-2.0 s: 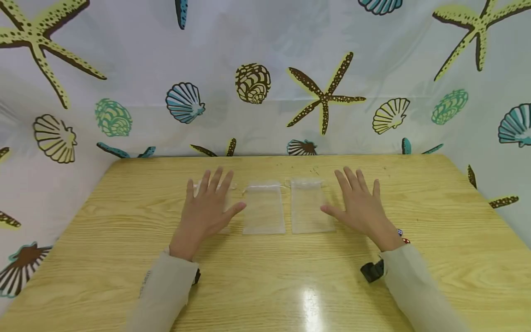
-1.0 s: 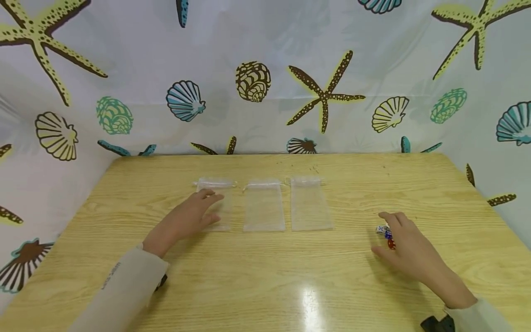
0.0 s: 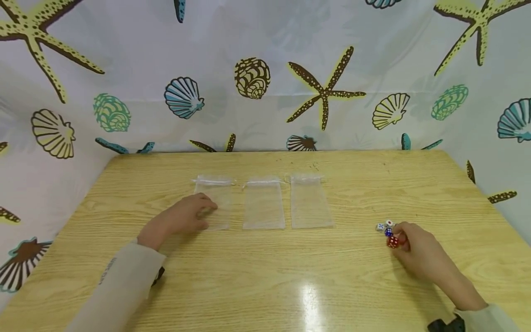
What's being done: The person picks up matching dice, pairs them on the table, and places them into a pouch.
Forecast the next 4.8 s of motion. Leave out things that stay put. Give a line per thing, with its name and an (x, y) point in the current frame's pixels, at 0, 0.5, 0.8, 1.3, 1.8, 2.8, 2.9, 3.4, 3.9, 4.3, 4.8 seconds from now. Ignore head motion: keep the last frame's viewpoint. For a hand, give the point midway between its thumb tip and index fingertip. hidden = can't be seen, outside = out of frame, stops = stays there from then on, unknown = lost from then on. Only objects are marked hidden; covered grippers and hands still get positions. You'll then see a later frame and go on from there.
red die with white pips: (392, 242) (390, 243) (391, 243) (379, 242) (340, 245) (285, 271) stops
right hand: (365, 236) (363, 239) (362, 239) (352, 236) (319, 239) (270, 262) (270, 263) (278, 258) (300, 251) (319, 245) (343, 239)

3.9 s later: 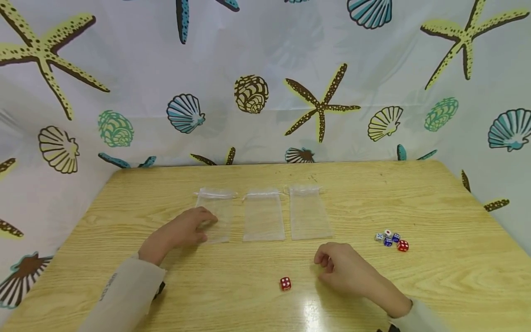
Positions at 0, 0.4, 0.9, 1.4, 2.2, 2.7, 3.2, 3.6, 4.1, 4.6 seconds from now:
red die with white pips: (403, 245) (403, 245) (402, 245) (402, 244) (403, 246) (402, 246) (401, 245) (393, 245) (363, 254) (324, 270)
right hand: (300, 260) (319, 255) (343, 248) (368, 240) (375, 240) (375, 241) (373, 240) (364, 241) (339, 249) (305, 264)

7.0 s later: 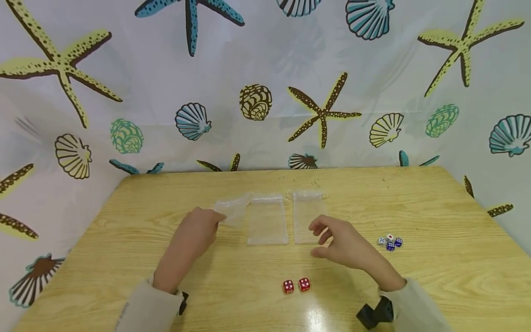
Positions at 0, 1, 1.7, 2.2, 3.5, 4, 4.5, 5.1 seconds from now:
sheer white drawstring pouch: (233, 209) (282, 216) (294, 217) (299, 227) (283, 234) (286, 238) (288, 229) (289, 229)
left hand: (213, 216) (256, 222) (271, 231) (264, 223) (266, 219) (268, 220) (271, 210) (269, 222)
right hand: (292, 234) (289, 207) (295, 204) (302, 201) (290, 203) (291, 208) (282, 216) (281, 216)

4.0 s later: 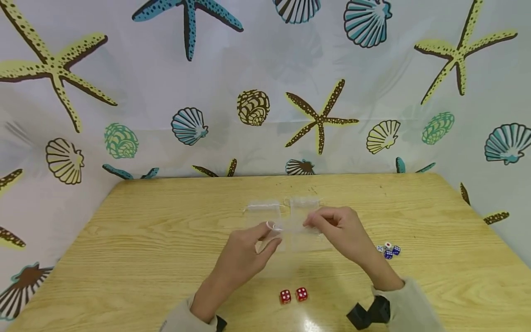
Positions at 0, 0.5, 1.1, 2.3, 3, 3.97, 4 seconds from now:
red die with white pips: (301, 294) (301, 294) (301, 294) (301, 294) (300, 294) (304, 255) (303, 253)
sheer white drawstring pouch: (284, 245) (285, 237) (287, 237) (292, 236) stops
right hand: (289, 215) (280, 223) (279, 223) (287, 259) (282, 285) (285, 249) (285, 247)

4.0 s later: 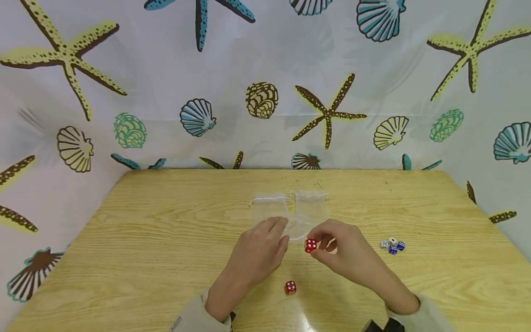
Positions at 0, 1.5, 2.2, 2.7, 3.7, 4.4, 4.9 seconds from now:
red die with white pips: (290, 287) (290, 287) (290, 287) (290, 287) (289, 289) (291, 287) (301, 266)
right hand: (292, 240) (288, 222) (290, 228) (288, 254) (277, 279) (276, 278) (286, 258)

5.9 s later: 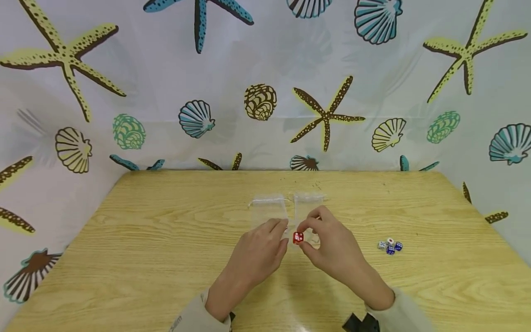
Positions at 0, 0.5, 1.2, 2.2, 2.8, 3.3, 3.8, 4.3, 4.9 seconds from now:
red die with white pips: (298, 237) (301, 235) (288, 226) (287, 227) stops
sheer white drawstring pouch: (296, 235) (296, 236) (295, 233) (294, 233) (292, 228) (289, 228) (285, 227) stops
left hand: (272, 225) (272, 226) (271, 224) (266, 222) (259, 213) (252, 216) (243, 216) (233, 214) (224, 212)
right hand: (283, 233) (285, 230) (284, 226) (287, 221) (294, 214) (295, 216) (297, 216) (303, 215) (312, 211)

